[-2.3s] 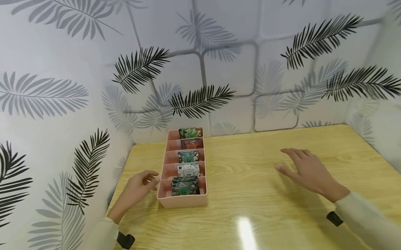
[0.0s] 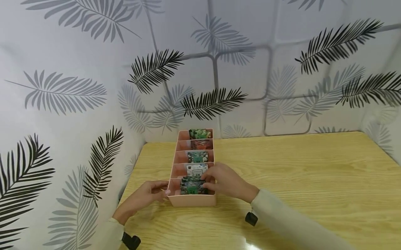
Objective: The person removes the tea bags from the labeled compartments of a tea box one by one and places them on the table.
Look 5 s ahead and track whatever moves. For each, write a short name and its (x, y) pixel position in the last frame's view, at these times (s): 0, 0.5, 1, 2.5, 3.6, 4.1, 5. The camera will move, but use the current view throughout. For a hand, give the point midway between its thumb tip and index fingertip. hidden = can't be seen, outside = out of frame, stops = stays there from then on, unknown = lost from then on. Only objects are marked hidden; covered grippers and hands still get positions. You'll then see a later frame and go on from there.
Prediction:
dark tea bag with green label: (194, 189) (191, 191) (192, 190) (212, 160) (232, 150) stops
right hand: (203, 180) (202, 185) (199, 183) (221, 148) (238, 140) (237, 141) (235, 143)

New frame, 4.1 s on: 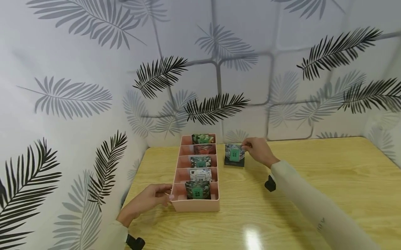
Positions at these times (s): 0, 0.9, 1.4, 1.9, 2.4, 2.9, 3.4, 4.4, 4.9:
right hand: (240, 145) (238, 148) (240, 147) (238, 149) (228, 153) (215, 164) (206, 178) (206, 187) (204, 186)

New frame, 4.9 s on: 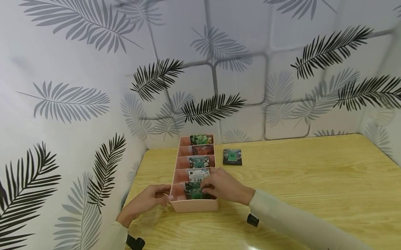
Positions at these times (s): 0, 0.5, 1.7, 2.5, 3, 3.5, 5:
dark tea bag with green label: (198, 193) (199, 191) (219, 162) (244, 161) (257, 162) (258, 159) (259, 157)
right hand: (202, 186) (203, 180) (226, 151) (248, 150) (260, 151) (259, 149) (260, 145)

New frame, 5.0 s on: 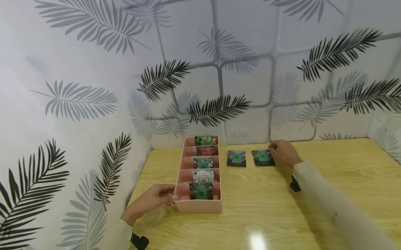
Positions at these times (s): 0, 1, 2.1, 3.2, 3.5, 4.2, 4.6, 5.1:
dark tea bag with green label: (201, 191) (201, 191) (201, 191) (201, 191) (199, 195) (202, 192) (209, 176) (219, 171)
right hand: (265, 147) (242, 151) (214, 168) (210, 182) (207, 187) (208, 179) (217, 164) (226, 158)

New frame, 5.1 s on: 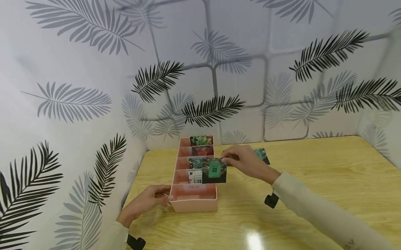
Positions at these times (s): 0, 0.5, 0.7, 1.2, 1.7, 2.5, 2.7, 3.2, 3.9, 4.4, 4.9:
dark tea bag with green label: (214, 171) (227, 166) (232, 164) (242, 164) (254, 160) (278, 158) stops
right hand: (221, 158) (232, 154) (237, 153) (245, 152) (257, 148) (278, 146) (280, 146) (280, 144) (280, 146) (279, 145) (268, 146)

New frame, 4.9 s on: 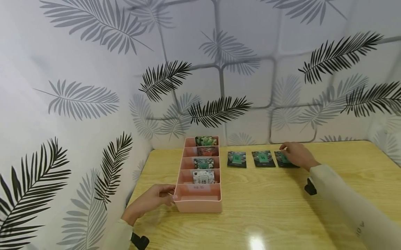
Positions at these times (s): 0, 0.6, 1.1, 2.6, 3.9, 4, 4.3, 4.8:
white and black tea bag: (204, 177) (204, 177) (204, 177) (203, 176) (206, 173) (206, 172) (209, 167) (224, 164)
right hand: (274, 149) (253, 151) (238, 154) (211, 171) (211, 165) (212, 163) (216, 157) (230, 154)

